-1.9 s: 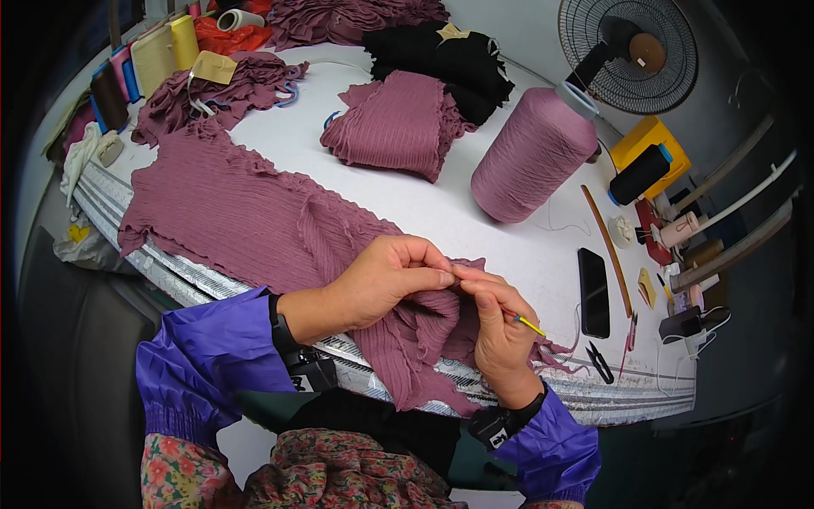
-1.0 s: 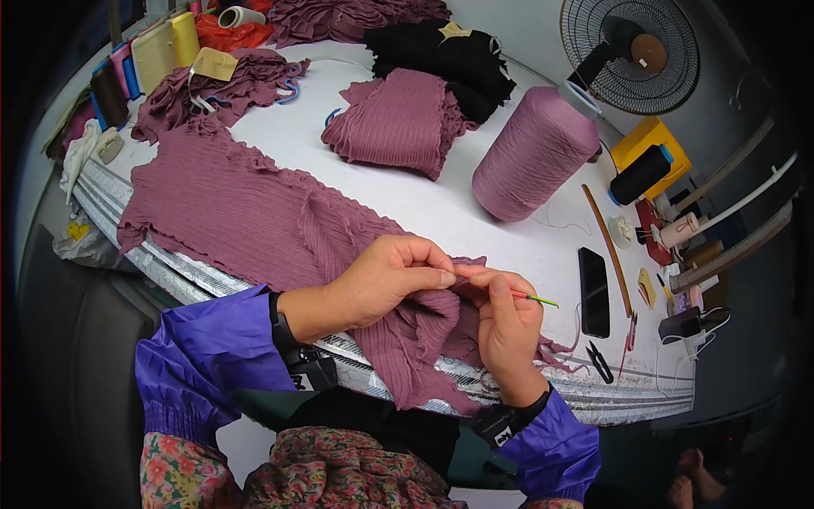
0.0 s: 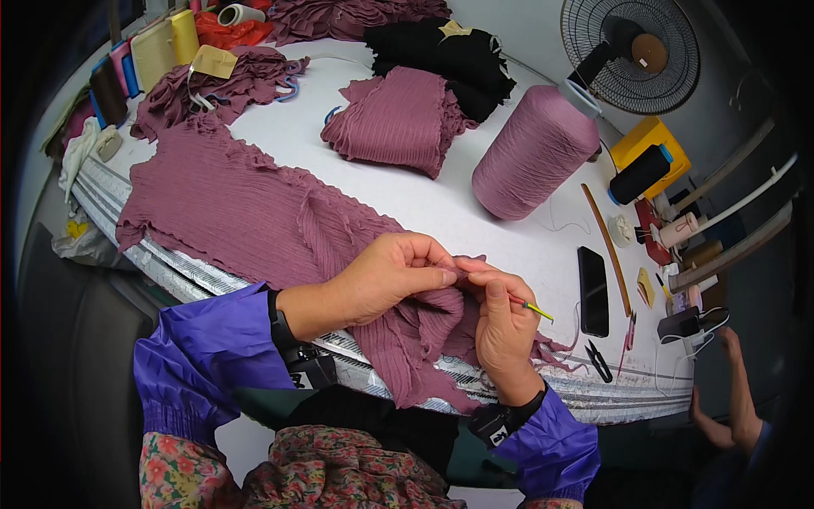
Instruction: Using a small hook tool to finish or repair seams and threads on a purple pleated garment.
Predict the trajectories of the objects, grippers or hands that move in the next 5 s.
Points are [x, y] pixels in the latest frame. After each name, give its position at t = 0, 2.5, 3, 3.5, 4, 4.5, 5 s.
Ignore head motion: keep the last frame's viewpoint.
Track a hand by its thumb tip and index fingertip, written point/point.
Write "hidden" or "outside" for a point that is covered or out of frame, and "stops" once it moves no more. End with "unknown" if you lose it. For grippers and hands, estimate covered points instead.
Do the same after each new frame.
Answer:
right hand: [493, 281]/[474, 275] [475, 288]/[470, 277] unknown

